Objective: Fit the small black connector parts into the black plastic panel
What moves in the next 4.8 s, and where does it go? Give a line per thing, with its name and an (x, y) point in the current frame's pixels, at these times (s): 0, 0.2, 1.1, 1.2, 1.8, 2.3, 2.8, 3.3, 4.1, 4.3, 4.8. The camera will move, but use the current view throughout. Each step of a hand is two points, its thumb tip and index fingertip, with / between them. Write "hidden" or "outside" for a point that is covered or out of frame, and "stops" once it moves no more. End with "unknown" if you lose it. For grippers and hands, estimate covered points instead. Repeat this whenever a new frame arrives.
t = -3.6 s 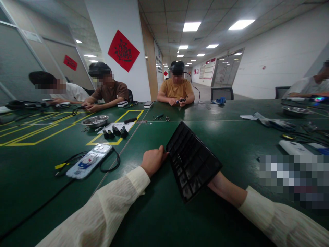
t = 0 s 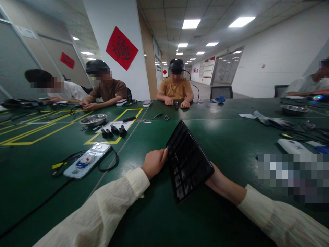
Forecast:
black plastic panel: (187, 161) (188, 161) (183, 164) (182, 163) (180, 164) (180, 163) (184, 164) stops
left hand: (168, 150)/(165, 157) (169, 151)/(166, 157) (174, 156)/(170, 159) (174, 156)/(170, 159) (174, 156)/(171, 160) (174, 155)/(169, 161) (174, 158)/(174, 161) (174, 157)/(173, 160) stops

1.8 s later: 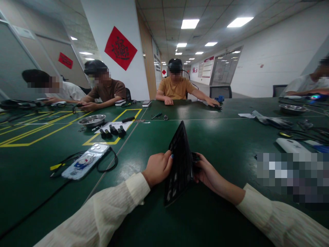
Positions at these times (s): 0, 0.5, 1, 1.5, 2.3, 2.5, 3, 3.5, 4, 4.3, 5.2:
right hand: (194, 163)/(192, 155) (193, 162)/(191, 155) (194, 162)/(192, 155) (198, 154)/(190, 156) (194, 160)/(193, 154) stops

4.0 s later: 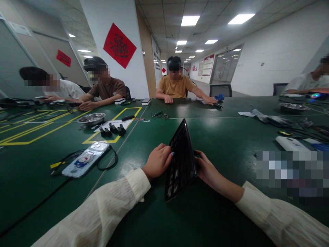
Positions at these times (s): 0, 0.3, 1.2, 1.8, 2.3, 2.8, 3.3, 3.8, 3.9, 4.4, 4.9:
left hand: (173, 154)/(172, 158) (172, 155)/(171, 160) (172, 159)/(170, 160) (174, 154)/(172, 161) (173, 158)/(172, 159) (174, 156)/(171, 160) (173, 155)/(169, 164) (172, 157)/(172, 157) (172, 157)/(172, 157) (173, 157)/(172, 158) (174, 157)/(170, 161)

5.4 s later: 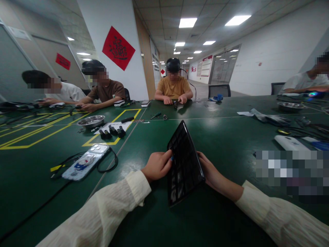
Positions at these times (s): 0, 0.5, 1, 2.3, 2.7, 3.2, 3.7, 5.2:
black plastic panel: (185, 163) (185, 164) (183, 164) (185, 163) (186, 163) (186, 164) (186, 163) (176, 164)
left hand: (172, 160)/(171, 161) (170, 161)/(172, 160) (170, 160)/(170, 162) (172, 162)/(168, 167) (170, 163)/(169, 167) (171, 159)/(168, 167) (173, 158)/(168, 161) (173, 154)/(168, 167)

